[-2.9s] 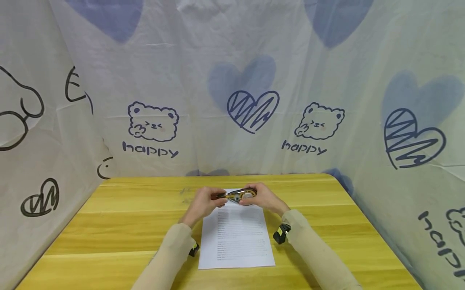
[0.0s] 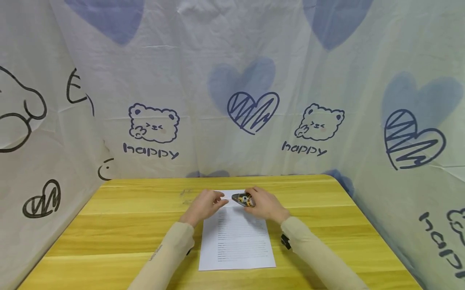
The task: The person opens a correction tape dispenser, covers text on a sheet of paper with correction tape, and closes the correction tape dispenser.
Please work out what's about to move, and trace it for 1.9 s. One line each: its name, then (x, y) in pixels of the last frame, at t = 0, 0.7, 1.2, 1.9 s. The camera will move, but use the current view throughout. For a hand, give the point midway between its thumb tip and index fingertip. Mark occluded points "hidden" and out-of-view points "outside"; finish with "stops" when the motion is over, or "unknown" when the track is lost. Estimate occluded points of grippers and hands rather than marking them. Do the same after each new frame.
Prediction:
correction tape dispenser: (244, 199) (265, 198) (277, 196) hidden
dark correction tape cap: (235, 197) (258, 196) (271, 193) hidden
left hand: (226, 197) (219, 198) (216, 198) unknown
right hand: (242, 197) (263, 199) (274, 195) unknown

